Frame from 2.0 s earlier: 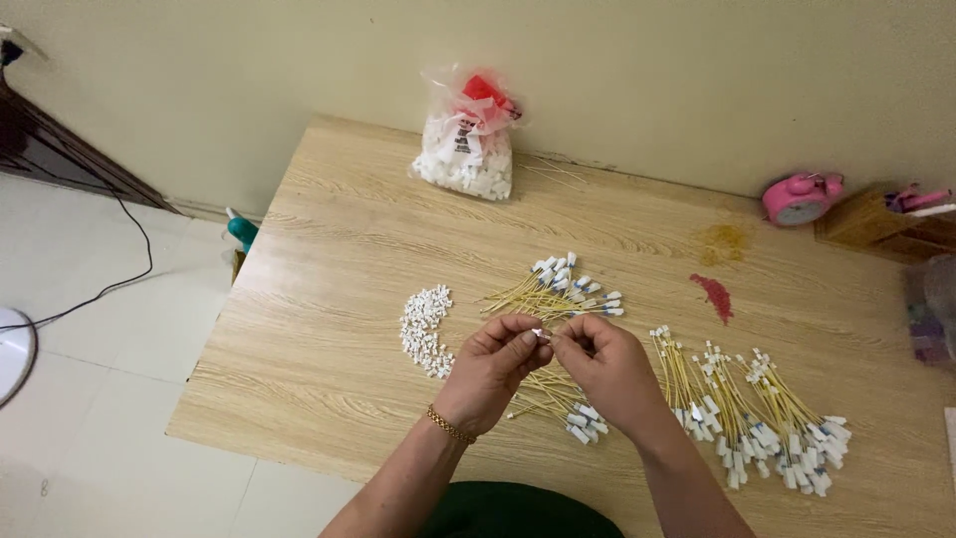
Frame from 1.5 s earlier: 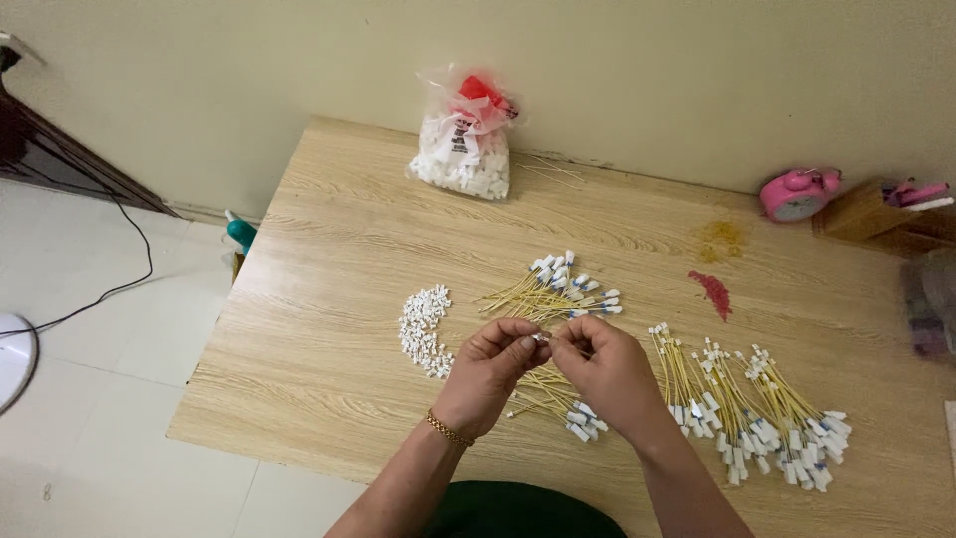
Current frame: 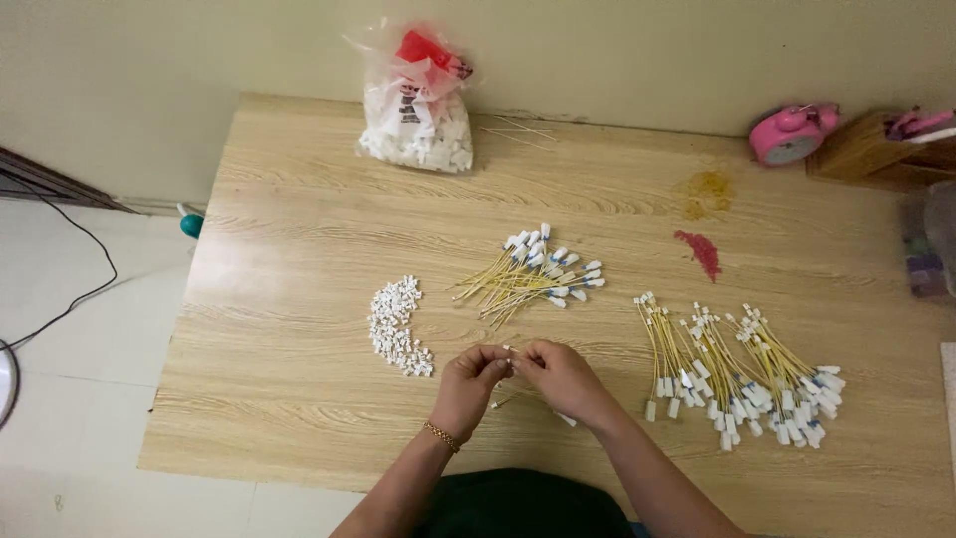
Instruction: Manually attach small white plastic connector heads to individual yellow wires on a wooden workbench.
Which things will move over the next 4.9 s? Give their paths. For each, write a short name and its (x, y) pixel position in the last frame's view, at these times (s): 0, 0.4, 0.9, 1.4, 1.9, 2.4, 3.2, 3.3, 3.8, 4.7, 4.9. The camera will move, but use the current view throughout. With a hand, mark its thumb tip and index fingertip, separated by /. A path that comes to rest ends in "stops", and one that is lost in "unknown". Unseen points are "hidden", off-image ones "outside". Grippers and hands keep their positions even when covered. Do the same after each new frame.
yellow wire with white plug: (535, 381) (563, 346) (570, 343) (577, 340) (575, 327) hidden hidden hidden hidden hidden hidden
yellow wire with white plug: hidden hidden hidden (555, 281) (569, 275) (551, 290) (554, 328) (571, 318) (558, 303) (526, 312) (527, 308)
left hand: (502, 360)/(508, 356) (494, 362)/(495, 353) (557, 343)/(556, 334) (538, 345)/(533, 340) (535, 334)/(535, 328) (509, 350)/(507, 334) (547, 336)/(546, 337) (518, 334)/(522, 336) (512, 321)/(508, 318) (506, 315)/(508, 309) (504, 315)/(512, 302)
right hand: (516, 361)/(528, 368) (568, 303)/(578, 296) (570, 300)/(580, 291) (600, 280)/(604, 269) (628, 276)/(628, 267) (618, 286)/(616, 271) (586, 333)/(590, 299) (621, 317)/(623, 282) (521, 327)/(522, 301) (521, 322)/(525, 310) (532, 314)/(534, 309)

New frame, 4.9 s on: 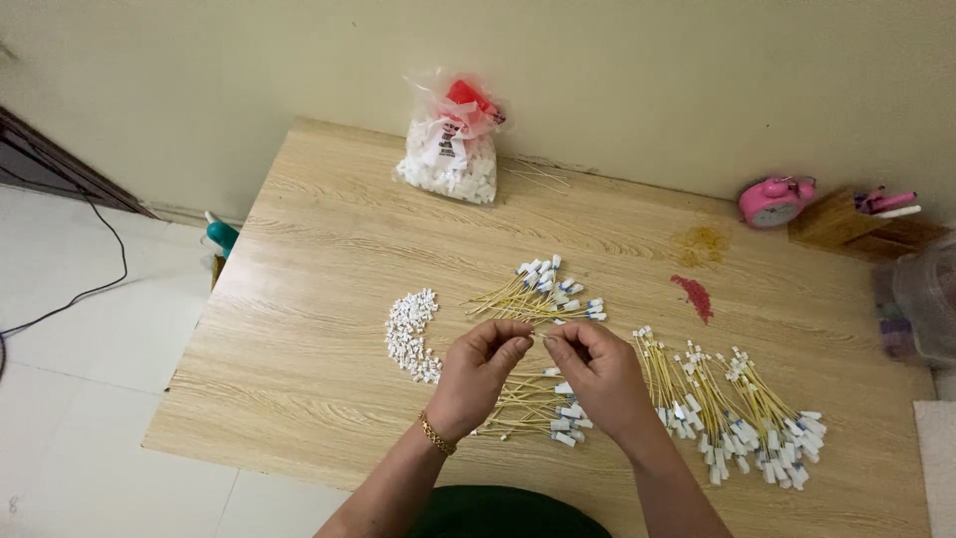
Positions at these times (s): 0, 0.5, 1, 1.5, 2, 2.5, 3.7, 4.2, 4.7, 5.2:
yellow wire with white plug: (544, 338) (541, 341) (531, 361) (541, 369) (540, 355) (543, 357) (558, 373) (547, 366) stops
small white connector head: hidden hidden hidden hidden hidden (521, 332) (531, 364) stops
left hand: (523, 342)/(530, 332) (526, 340)/(533, 343) (516, 357)/(514, 366) (431, 351)/(422, 351) (439, 343)/(433, 346) (506, 339)/(518, 333) (513, 358)/(523, 348) stops
right hand: (549, 343)/(550, 339) (546, 346)/(545, 349) (539, 365)/(540, 363) (541, 368)/(543, 376) (539, 357)/(541, 368) (546, 363)/(545, 366) (544, 375)/(552, 375) stops

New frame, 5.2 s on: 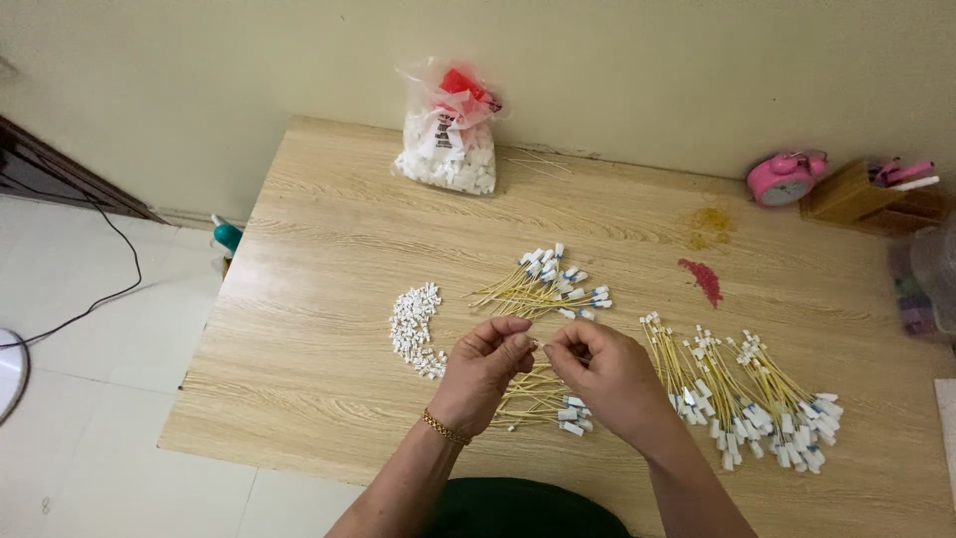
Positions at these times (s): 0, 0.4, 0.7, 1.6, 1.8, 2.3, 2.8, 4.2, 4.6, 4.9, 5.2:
left hand: (520, 339)/(526, 326) (527, 345)/(534, 341) (526, 339)/(536, 345) (529, 337)/(535, 345) (527, 336)/(533, 350) (523, 338)/(530, 343) stops

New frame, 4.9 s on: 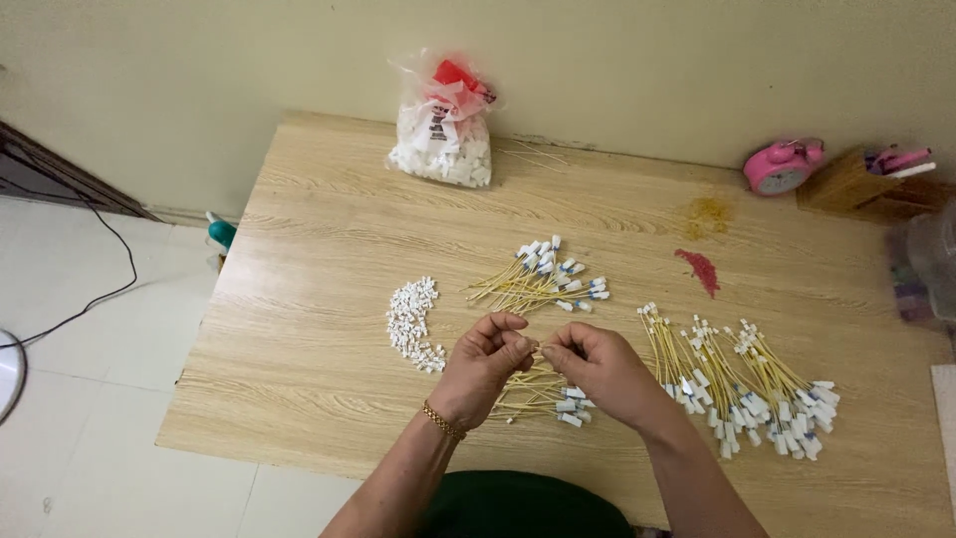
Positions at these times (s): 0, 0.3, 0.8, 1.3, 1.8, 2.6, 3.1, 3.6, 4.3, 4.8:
yellow wire with white plug: (544, 348) (545, 348) (544, 349) (546, 381) (526, 359) hidden hidden hidden hidden hidden
left hand: (523, 342)/(522, 327) (529, 343)/(526, 331) (517, 340)/(520, 322) (522, 358)/(521, 347) (502, 363)/(499, 360) (554, 323)/(556, 325) (527, 327)/(523, 330) (531, 318)/(537, 321) (530, 316)/(524, 323) (525, 316)/(516, 321)
right hand: (548, 352)/(547, 359) (544, 352)/(548, 361) (545, 350)/(543, 358) (535, 359)/(539, 366) (578, 321)/(588, 309) (577, 326)/(586, 313) (556, 329)/(563, 310) (543, 321)/(544, 320) (546, 318)/(541, 323) (539, 323)/(543, 319)

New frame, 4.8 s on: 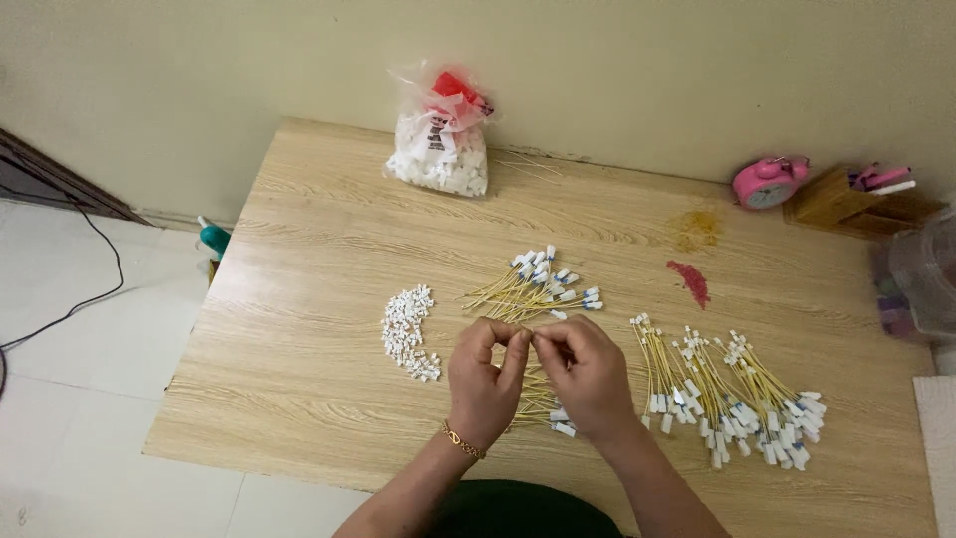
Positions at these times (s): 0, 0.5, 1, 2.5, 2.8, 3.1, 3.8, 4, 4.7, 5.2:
yellow wire with white plug: (535, 332) (537, 334) (537, 336) (532, 342) (533, 360) (529, 364) (536, 366) (537, 366) (536, 360) (543, 356)
small white connector head: hidden hidden hidden hidden hidden hidden hidden hidden (511, 337) (525, 352)
left hand: (524, 334)/(515, 339) (521, 334)/(527, 324) (523, 336)/(530, 340) (518, 343)/(522, 345) (519, 361)/(523, 370) (512, 366)/(516, 372) (443, 357)/(434, 356) (435, 355)/(432, 358) (499, 337)/(510, 333) (513, 354)/(525, 341)
right hand: (538, 341)/(541, 337) (544, 338)/(540, 347) (543, 342)/(540, 343) (537, 345)/(542, 350) (536, 366)/(546, 366) (530, 369)/(538, 369) (532, 368)/(534, 378) (534, 370)/(536, 376) (542, 362)/(540, 370) (548, 362)/(549, 369)

